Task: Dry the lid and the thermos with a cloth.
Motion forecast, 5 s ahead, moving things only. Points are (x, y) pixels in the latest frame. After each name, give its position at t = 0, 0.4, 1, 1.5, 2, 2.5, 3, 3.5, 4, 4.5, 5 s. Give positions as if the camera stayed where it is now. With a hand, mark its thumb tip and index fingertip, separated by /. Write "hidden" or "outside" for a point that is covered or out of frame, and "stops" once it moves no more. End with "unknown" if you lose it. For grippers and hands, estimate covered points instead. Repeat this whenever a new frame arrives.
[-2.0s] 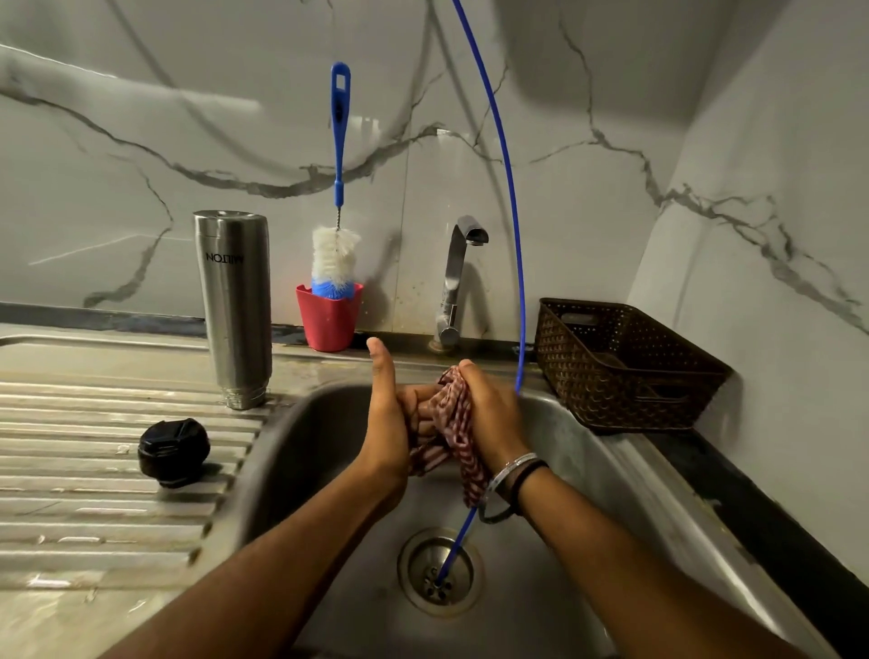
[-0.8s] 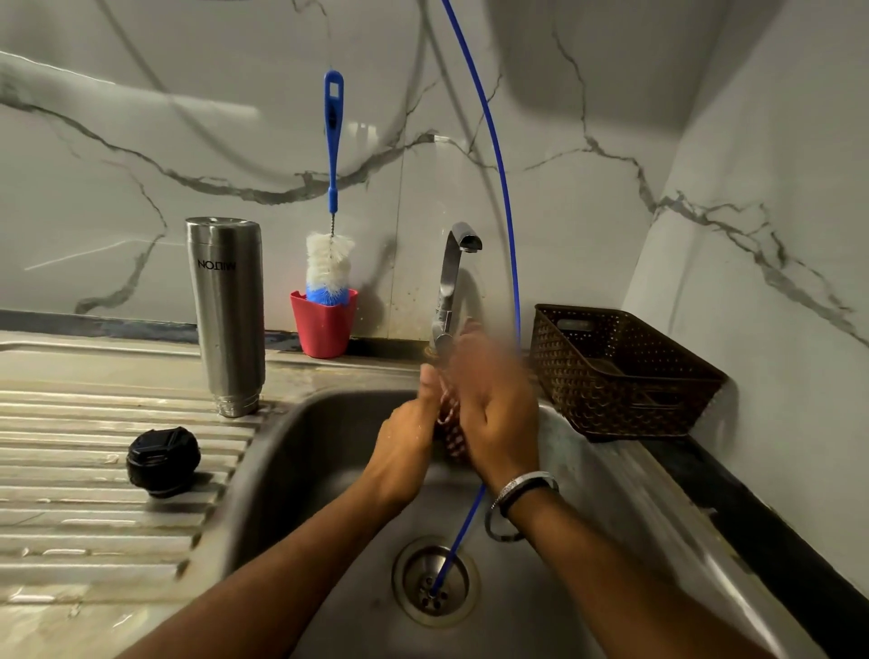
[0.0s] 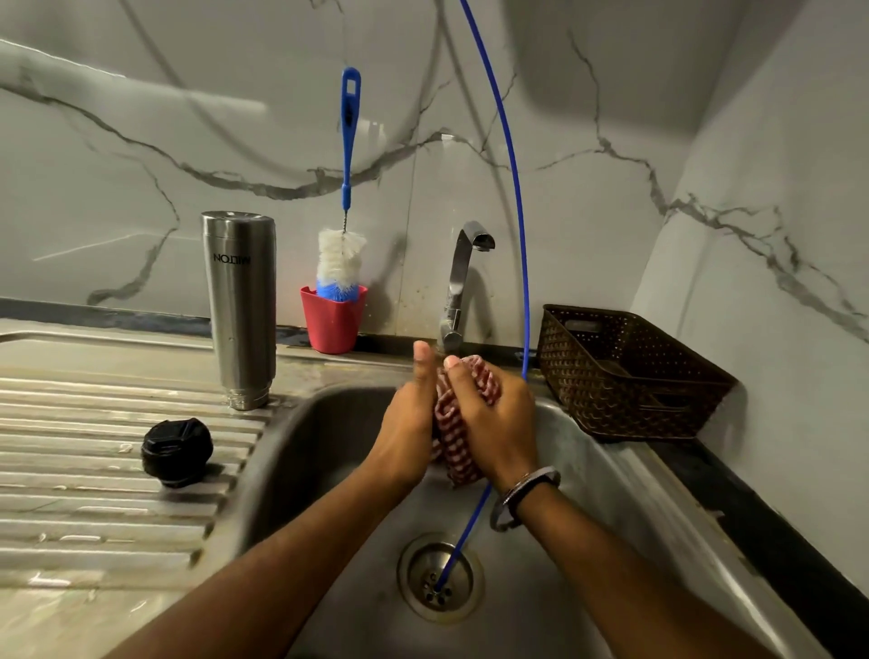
red and white checkered cloth: (458, 419) (457, 403) (448, 410) (453, 424) (491, 410) (452, 413) (479, 422) (462, 400) (484, 414) (522, 416) (509, 409)
steel cup-shaped thermos lid: hidden hidden hidden hidden (452, 396) (455, 414) (458, 433) (468, 417) (476, 401) (484, 387) (457, 403)
left hand: (421, 336)/(480, 365) (424, 347)/(483, 369) (402, 343)/(486, 379) (377, 338)/(445, 416) (372, 331)/(468, 372) (415, 345)/(476, 370) (452, 365)/(495, 374) (383, 321)/(506, 373) (433, 345)/(510, 382) (399, 339)/(496, 379) (397, 326)/(461, 386)
right hand: (451, 357)/(443, 376) (469, 351)/(465, 358) (459, 353)/(453, 367) (483, 347)/(456, 398) (522, 340)/(487, 380) (442, 360)/(440, 361) (454, 360)/(447, 375) (483, 354)/(483, 351) (528, 358)/(496, 369) (494, 370)/(506, 380) (492, 371)/(462, 402)

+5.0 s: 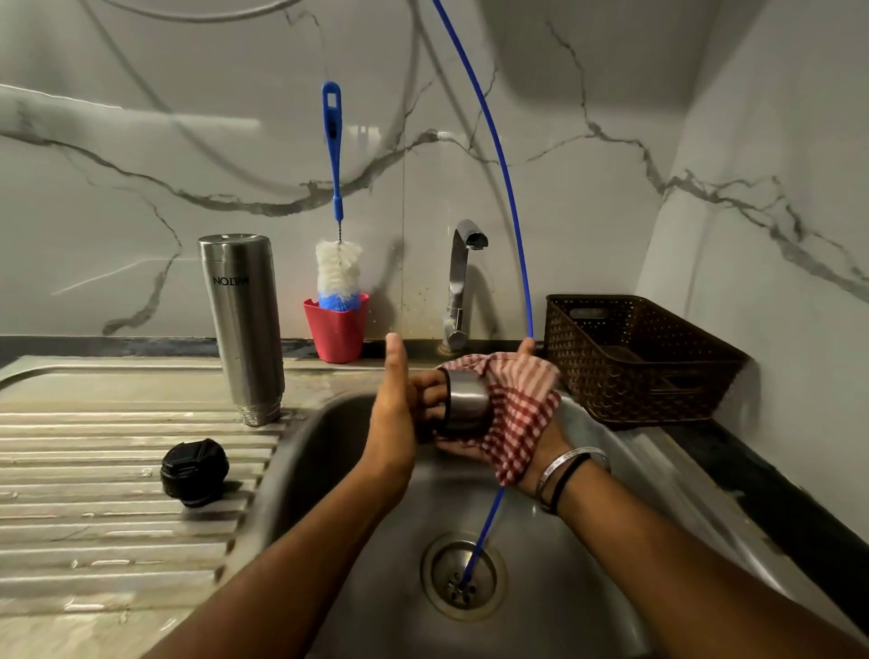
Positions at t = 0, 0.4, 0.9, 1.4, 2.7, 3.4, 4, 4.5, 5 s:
red and white checkered cloth: (516, 405) (504, 414) hidden hidden (426, 463) (414, 468) (416, 464) (428, 455) (492, 392)
steel cup-shaped thermos lid: (463, 404) (480, 411) (480, 384) (437, 381) (405, 428) (400, 433) hidden hidden (376, 377)
left hand: (394, 334)/(465, 386) (475, 373)/(481, 395) (509, 413)/(474, 337) (464, 404)/(434, 346) (436, 440)/(434, 335) (428, 455)/(437, 348) (426, 445)/(450, 344) (427, 436)/(441, 343) (410, 367)/(380, 354)
right hand: (496, 369)/(469, 401) (507, 366)/(469, 382) unknown

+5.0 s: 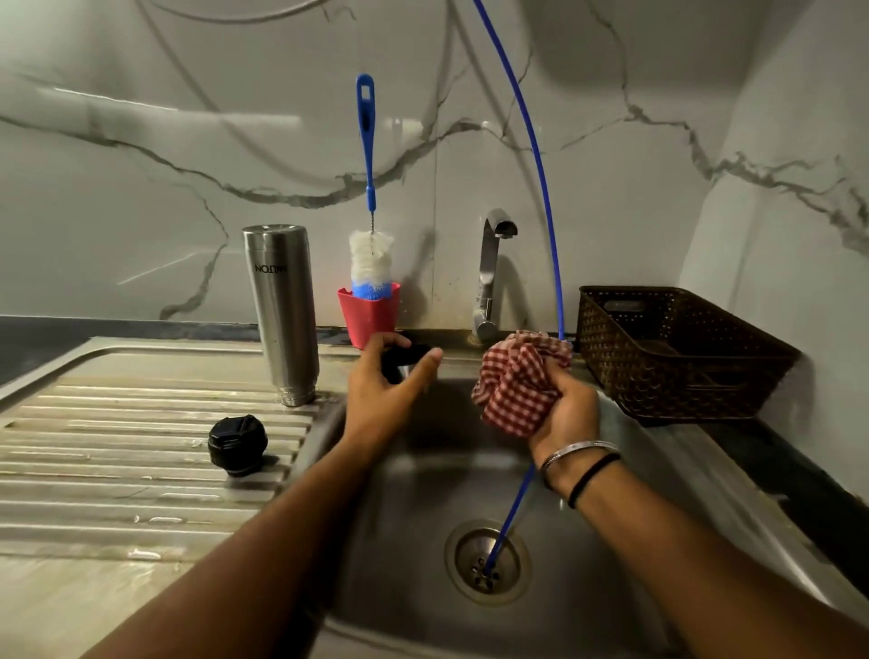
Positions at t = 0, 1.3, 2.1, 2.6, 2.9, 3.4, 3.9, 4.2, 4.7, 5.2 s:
red and white checkered cloth: (519, 382) (530, 377) (496, 458) (490, 493) (493, 473) (495, 448) (436, 349) (492, 405) (514, 424) (480, 425)
steel cup-shaped thermos lid: (405, 363) (489, 380) (434, 405) (414, 391) (420, 396) (466, 425) (433, 394) (468, 385) (498, 396) (447, 439)
left hand: (437, 354)/(409, 341) (457, 363)/(488, 372) (399, 378)/(419, 398) (373, 365)/(399, 385) (379, 366)/(403, 386) (457, 382)/(459, 420) (422, 363)/(446, 365) (448, 362)/(472, 363) (479, 430)/(462, 352) (454, 473)/(445, 416)
right hand: (542, 359)/(517, 354) (552, 348)/(528, 370) (493, 377)/(486, 425) (496, 465)/(486, 445) (504, 430)/(490, 429) (490, 388)/(493, 415) (449, 369)/(439, 340) (501, 361)/(471, 359) (516, 367)/(488, 378) (453, 402)/(469, 393)

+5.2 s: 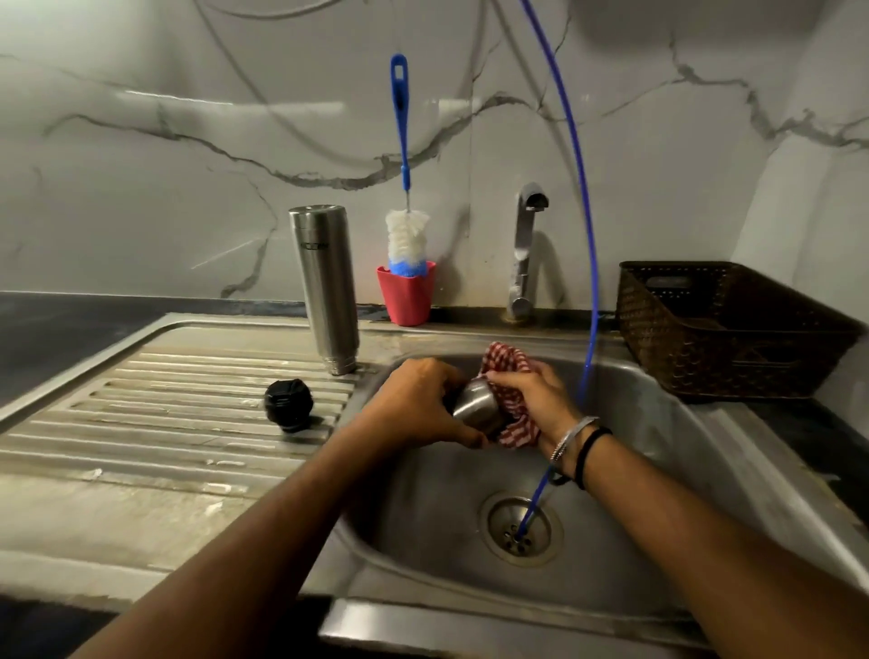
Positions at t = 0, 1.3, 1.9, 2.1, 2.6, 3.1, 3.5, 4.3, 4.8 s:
red and white checkered cloth: (512, 395) (480, 430) (508, 386) (542, 384) (533, 385) (482, 356) (488, 362) (510, 350) (492, 351)
steel cup-shaped thermos lid: (477, 405) (267, 450) stops
black thermos stopper: (288, 404) (288, 404) (462, 347) (487, 414) (474, 433) (465, 377) (473, 372) (477, 368) (478, 366)
left hand: (484, 438)/(477, 385) (272, 350)/(246, 333) (464, 377)/(474, 339) (481, 436)/(479, 414) (479, 415)/(474, 427) (454, 350)/(481, 370) (462, 345)/(490, 358) (449, 353)/(471, 363) (455, 344)/(482, 360)
right hand: (485, 372)/(502, 365) (461, 413)/(468, 405) (517, 339)/(499, 352) (539, 341)/(548, 347) (543, 339)/(545, 343) (480, 355)/(479, 332) (495, 348)/(494, 347) (529, 330)/(518, 334) (505, 336)/(497, 334)

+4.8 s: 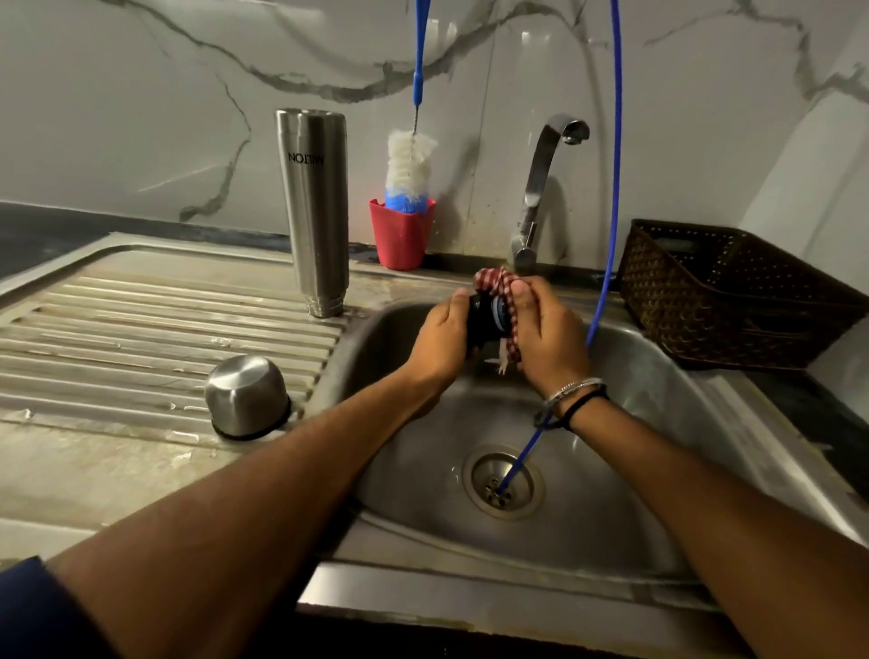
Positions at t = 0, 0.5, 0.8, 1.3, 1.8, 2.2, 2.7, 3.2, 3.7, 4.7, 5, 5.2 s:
red and white checkered cloth: (501, 302) (519, 308) (519, 321) (514, 358) (528, 328) (537, 352) (542, 313) (541, 303) (542, 348) (499, 319) (510, 351) (508, 352)
black thermos stopper: (486, 317) (492, 316) (490, 317) (487, 290) (482, 325) (509, 313) (490, 304) (538, 330) (513, 304) (474, 366) (508, 323) (507, 321)
left hand: (461, 291)/(491, 310) (482, 296)/(495, 300) (482, 298)/(489, 291) (493, 314)/(484, 266) (497, 344)/(481, 284) (520, 332)/(503, 264) (476, 301)/(480, 312) (542, 327)/(529, 326) (499, 302)/(500, 316) (478, 322)/(495, 367) (493, 275)/(470, 317) (484, 285)/(471, 298)
right hand: (519, 285)/(508, 283) (518, 299)/(518, 276) (514, 302)/(517, 277) (529, 309)/(513, 325) (549, 289)/(540, 281) (520, 302)/(520, 294) (572, 271)/(557, 260) (566, 281)/(536, 283) (563, 284)/(518, 307) (483, 314)/(482, 301) (536, 272)/(496, 286) (532, 272)/(492, 289)

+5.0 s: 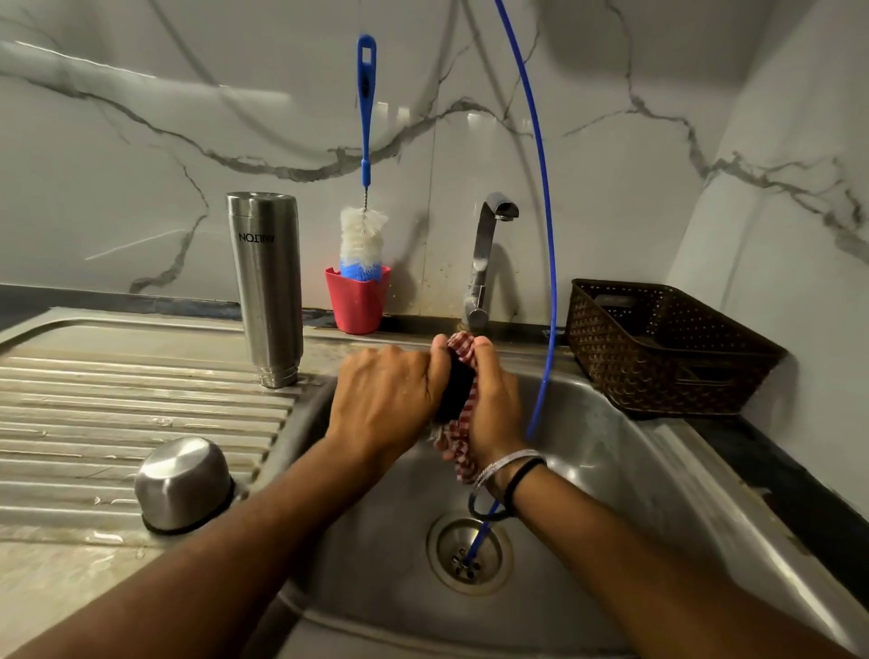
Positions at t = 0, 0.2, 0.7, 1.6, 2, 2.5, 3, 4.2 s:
red and white checkered cloth: (460, 414) (459, 416) (450, 394) (451, 404) (479, 409) (485, 397) (472, 442) (463, 377)
black thermos stopper: (455, 389) (455, 386) (441, 382) (440, 372) (476, 364) (453, 345) (462, 378) (425, 361)
left hand: (439, 342)/(421, 382) (432, 351)/(421, 363) (419, 353)/(415, 366) (411, 327)/(409, 385) (466, 378)/(459, 355) (449, 378)/(439, 355) (478, 422)/(475, 345) (437, 361)/(446, 356)
right hand: (480, 337)/(443, 352) (476, 337)/(440, 354) (459, 332)/(435, 360) (463, 321)/(437, 362) (493, 339)/(446, 369) (542, 347)/(478, 371) (477, 340)/(445, 368) (456, 352)/(443, 335)

